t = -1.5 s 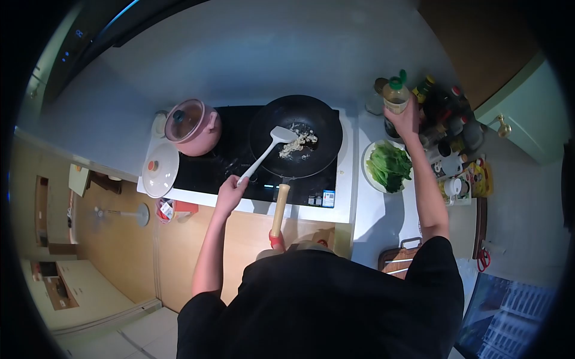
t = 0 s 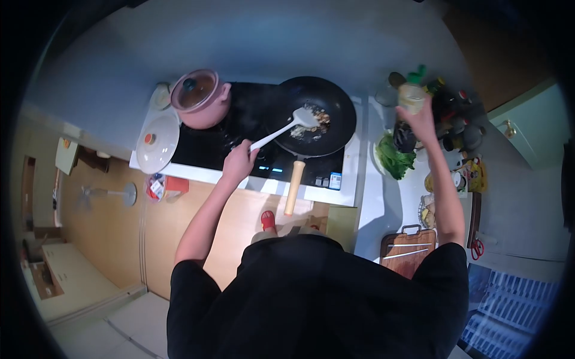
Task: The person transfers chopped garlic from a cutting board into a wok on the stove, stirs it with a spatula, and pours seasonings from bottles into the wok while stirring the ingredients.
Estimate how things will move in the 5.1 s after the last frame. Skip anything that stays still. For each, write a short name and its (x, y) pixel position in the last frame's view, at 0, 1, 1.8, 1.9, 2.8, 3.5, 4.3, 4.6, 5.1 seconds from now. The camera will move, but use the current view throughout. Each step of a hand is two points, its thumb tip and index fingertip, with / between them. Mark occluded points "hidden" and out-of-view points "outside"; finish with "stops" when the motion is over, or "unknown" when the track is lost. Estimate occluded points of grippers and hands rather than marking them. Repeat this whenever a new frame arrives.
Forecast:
white spatula: (282, 131) (294, 121) stops
soy sauce bottle with green cap: (410, 109) (440, 161) (436, 166) (438, 163) (420, 110) (417, 114) stops
left hand: (257, 148)/(248, 149) (292, 181)/(299, 195) (271, 159)/(258, 159) (271, 156)/(257, 159) (203, 191)/(200, 190) (348, 172)/(354, 164) (356, 210)/(366, 200) (336, 209)/(339, 201) (330, 204)/(332, 195)
right hand: (399, 107)/(416, 91) (430, 160)/(448, 148) (427, 162)/(449, 152) (427, 161)/(450, 150) (411, 103)/(436, 107) (373, 307)/(373, 304) (468, 128)/(471, 129) (454, 95)/(460, 94) (442, 90)/(446, 81)

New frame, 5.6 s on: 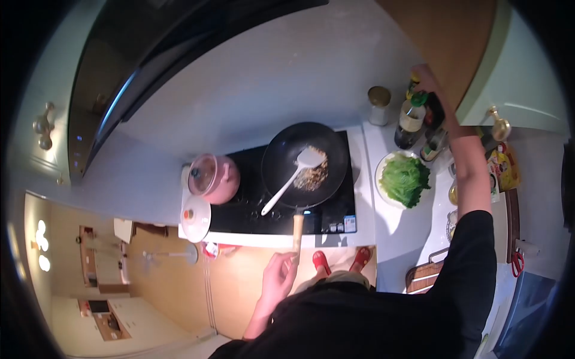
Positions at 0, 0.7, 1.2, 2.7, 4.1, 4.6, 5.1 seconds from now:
oyster sauce bottle with green and yellow label: (412, 89) (399, 72) (323, 120) (354, 172) (352, 174) stops
yellow bottle cap: hidden (395, 40) (311, 83) (247, 156) (234, 162) stops
left hand: (295, 266)/(295, 256) (301, 213)/(303, 204) (326, 158)/(302, 125) (243, 156)/(248, 161) (232, 164)/(237, 165) (233, 167)/(237, 168) (231, 169)/(236, 167)
right hand: (422, 91)/(417, 76) (385, 54)/(394, 45) (302, 110)/(318, 84) (346, 196)/(343, 170) (346, 199)/(342, 171) (344, 199)/(342, 171) (338, 202)/(339, 175)

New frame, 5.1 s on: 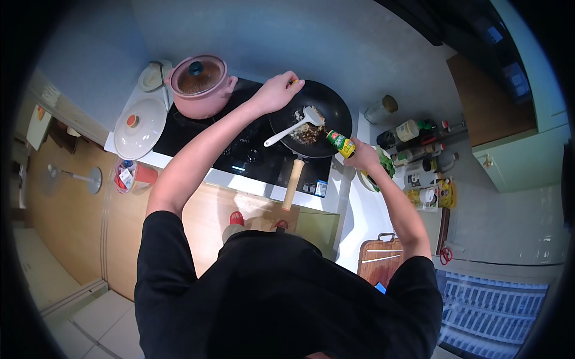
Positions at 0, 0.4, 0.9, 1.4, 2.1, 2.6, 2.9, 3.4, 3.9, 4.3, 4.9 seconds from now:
oyster sauce bottle with green and yellow label: (346, 147) (353, 151) (359, 146) (357, 154) (356, 149) (356, 139) (362, 141) (403, 147) (431, 101) (424, 107) (417, 115)
yellow bottle cap: (294, 82) (298, 77) (306, 82) (307, 94) (309, 100) (331, 101) (346, 105) (405, 113) (429, 73) (429, 86) (429, 103)
left hand: (304, 82)/(294, 84) (301, 82)/(299, 76) (308, 89)/(308, 78) (308, 100)/(308, 91) (309, 106)/(311, 96) (331, 107)/(335, 99) (346, 109)/(350, 102) (410, 156)/(407, 143) (434, 100)/(430, 90) (425, 113)/(426, 103) (407, 112)/(408, 104)
right hand: (347, 162)/(353, 142) (347, 159)/(354, 143) (350, 154)/(358, 138) (349, 160)/(356, 146) (349, 156)/(354, 142) (350, 151)/(352, 133) (354, 151)/(359, 131) (387, 151)/(409, 140) (395, 195)/(403, 188) (415, 129)/(434, 134) (419, 132)/(431, 127)

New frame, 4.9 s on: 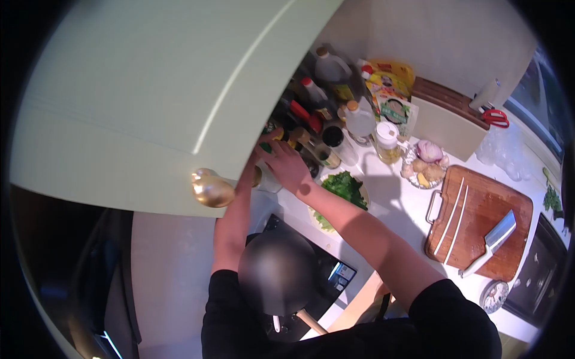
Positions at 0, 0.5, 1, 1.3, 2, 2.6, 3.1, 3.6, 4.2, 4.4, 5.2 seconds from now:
oyster sauce bottle with green and yellow label: (253, 144) (268, 134) stops
yellow bottle cap: (229, 136) (252, 121) stops
small patterned bowl: (493, 296) (493, 296) (495, 292) (493, 297) (303, 254) (267, 271) (295, 254) (517, 287) hidden hidden hidden
left hand: (257, 153)/(248, 146) (251, 138)/(250, 132) (206, 203)/(210, 190) (216, 338)/(219, 333) (299, 317)/(292, 314) stops
right hand: (272, 163)/(259, 146) (337, 240)/(340, 221) (494, 305)/(490, 300) (498, 304)/(502, 296) (318, 264)/(320, 254) (272, 281)/(266, 269) (312, 270)/(314, 278) (517, 296)/(516, 284) (509, 330)/(509, 325) (505, 330)/(507, 326) (510, 334)/(510, 330)

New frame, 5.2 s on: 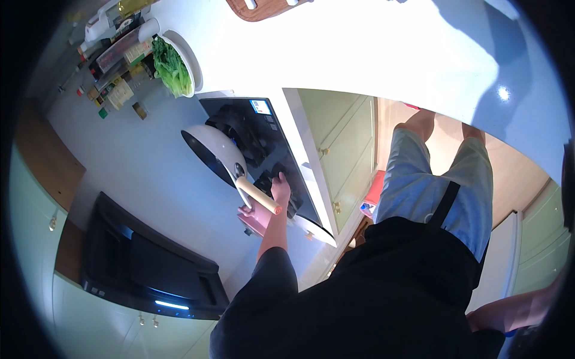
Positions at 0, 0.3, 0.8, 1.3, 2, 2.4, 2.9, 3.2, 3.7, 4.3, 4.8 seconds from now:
yellow seasoning pouch: hidden hidden hidden hidden hidden hidden hidden hidden (64, 324) (174, 154) (209, 171)
small white pouch cap: hidden hidden hidden hidden hidden hidden hidden hidden hidden (175, 274) (203, 248)
left hand: (281, 171)/(281, 179) (279, 169)/(280, 177) (276, 189)/(282, 191) (281, 228)/(283, 226) unknown

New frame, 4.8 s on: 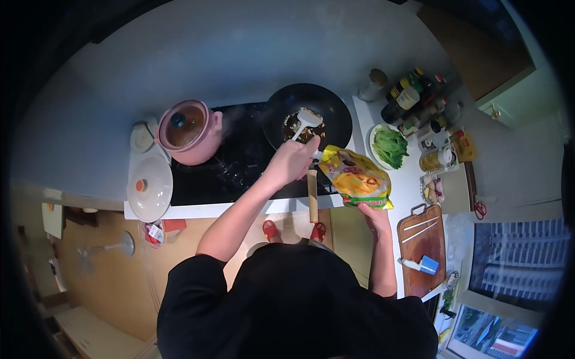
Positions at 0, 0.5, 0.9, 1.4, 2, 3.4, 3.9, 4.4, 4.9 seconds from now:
white spatula: (299, 131) (299, 131) (295, 139) (282, 124) (280, 123) (286, 143) (301, 126) stops
yellow seasoning pouch: (357, 178) (378, 158) (370, 139) (356, 136) (351, 134) (374, 143) (364, 162) (383, 176) (427, 190)
small white pouch cap: (314, 154) hidden hidden hidden hidden hidden (340, 135) (398, 153) (461, 168)
left hand: (318, 141)/(305, 169) (302, 132)/(303, 141) (295, 162)/(288, 166) (267, 141)/(272, 158) (265, 141)/(270, 157) (282, 173)/(278, 176) (341, 144)/(339, 132) (392, 166)/(401, 146) (460, 173)/(465, 152)
right hand: (359, 206)/(364, 186) (379, 189)/(380, 172) (376, 164)/(380, 153) (364, 159)/(368, 150) (357, 157)/(360, 151) (383, 166)/(367, 161) (377, 189)/(360, 175) (395, 204)/(390, 187) (430, 212)/(431, 196)

